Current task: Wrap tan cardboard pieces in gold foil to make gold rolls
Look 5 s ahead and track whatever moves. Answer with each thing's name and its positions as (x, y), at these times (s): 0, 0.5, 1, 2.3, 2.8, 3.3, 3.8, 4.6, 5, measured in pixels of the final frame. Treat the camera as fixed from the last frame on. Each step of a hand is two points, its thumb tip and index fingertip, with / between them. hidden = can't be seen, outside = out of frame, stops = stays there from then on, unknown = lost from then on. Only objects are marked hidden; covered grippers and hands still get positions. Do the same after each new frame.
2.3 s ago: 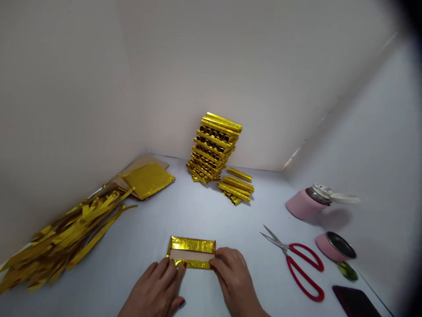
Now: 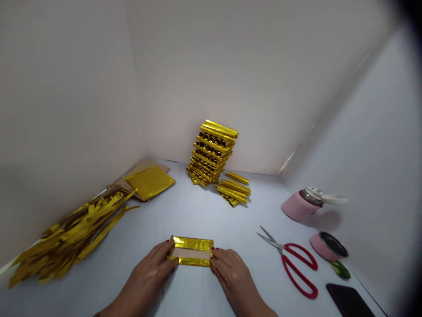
gold foil sheet with tan inside: (193, 251) (192, 250) (193, 245) (193, 244) (193, 243) (192, 247) (194, 251) (199, 250) (202, 248)
right hand: (215, 260)/(207, 262) (218, 262)/(205, 259) (216, 246)/(209, 251) (216, 242)/(208, 244) (215, 240)/(210, 240) (213, 244)/(210, 246) (210, 253)/(213, 257) (217, 242)/(218, 250) (216, 240)/(218, 248)

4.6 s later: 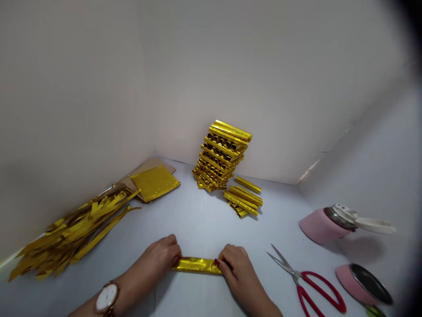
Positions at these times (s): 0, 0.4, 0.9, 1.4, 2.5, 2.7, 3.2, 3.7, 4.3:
left hand: (174, 254)/(178, 267) (183, 261)/(203, 255) (193, 305)/(207, 265) (195, 315)/(207, 265) (170, 306)/(187, 272) (159, 295)/(177, 272) (190, 284)/(200, 256) (203, 308)/(209, 263) (188, 262)/(194, 257)
right hand: (219, 258)/(220, 268) (219, 255)/(220, 265) (221, 252)/(219, 251) (190, 301)/(194, 256) (210, 246)/(211, 226) (209, 245)/(210, 226) (208, 246)/(210, 226) (219, 245)/(218, 227) (214, 260)/(215, 260)

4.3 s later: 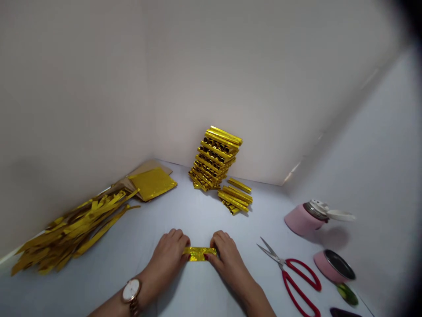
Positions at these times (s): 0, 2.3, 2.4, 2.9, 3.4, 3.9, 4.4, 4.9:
gold foil sheet with tan inside: (196, 254) (205, 236) (205, 239) (204, 243) stops
left hand: (186, 254)/(192, 250) (193, 225)/(189, 235) (191, 228)/(188, 238) (189, 240)/(199, 241) (197, 279)/(204, 243) (187, 267)/(195, 243) (188, 274)/(198, 247) (194, 257)/(194, 252)
right hand: (210, 252)/(211, 251) (221, 233)/(220, 244) (220, 233)/(220, 243) (219, 238)/(218, 243) (197, 266)/(198, 237) (213, 256)/(211, 234) (204, 277)/(201, 246) (219, 243)/(214, 235)

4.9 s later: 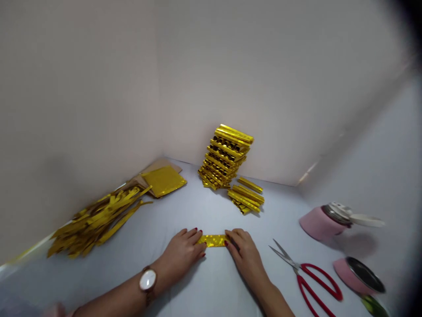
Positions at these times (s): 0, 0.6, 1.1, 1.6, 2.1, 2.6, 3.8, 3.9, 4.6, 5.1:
gold foil sheet with tan inside: (211, 240) (212, 241) (212, 246) (210, 243) (211, 241) (210, 241) (201, 256) (199, 257) (203, 250) (202, 247)
left hand: (203, 254)/(204, 250) (204, 243)/(208, 240) (202, 251)/(205, 250) (196, 245)/(199, 253) (195, 237)/(197, 245) (193, 237)/(195, 242) (197, 250)/(204, 240) (197, 252)/(205, 242) (195, 260)/(197, 254) (191, 251)/(195, 256)
right hand: (229, 242)/(224, 234) (228, 244)/(227, 245) (227, 256)/(221, 257) (230, 253)/(227, 259) (230, 249)/(229, 256) (230, 249)/(230, 254) (195, 297)/(193, 302) (208, 281)/(201, 286) (213, 262)/(206, 245) (215, 253)/(209, 252)

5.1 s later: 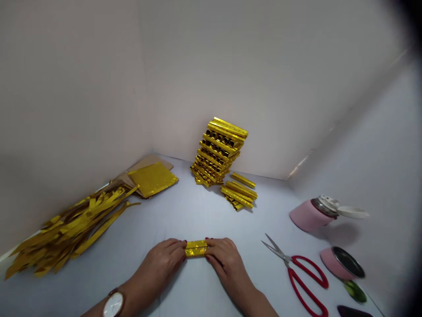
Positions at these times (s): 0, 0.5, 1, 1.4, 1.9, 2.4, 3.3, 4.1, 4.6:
gold foil sheet with tan inside: (196, 248) (196, 247) (196, 248) (187, 250) (182, 250) stops
left hand: (183, 254)/(188, 258) (186, 250)/(193, 248) (185, 257)/(194, 255) (173, 253)/(181, 243) (164, 251)/(163, 261) (163, 251)/(156, 264) (170, 281)/(184, 253) (159, 254)/(165, 251) (159, 251)/(158, 260)
right hand: (210, 254)/(203, 254) (210, 247)/(208, 251) (210, 245)/(206, 243) (205, 257)/(194, 245) (205, 256)/(194, 245) (205, 256)/(194, 244) (196, 285)/(190, 253) (203, 278)/(194, 251) unknown

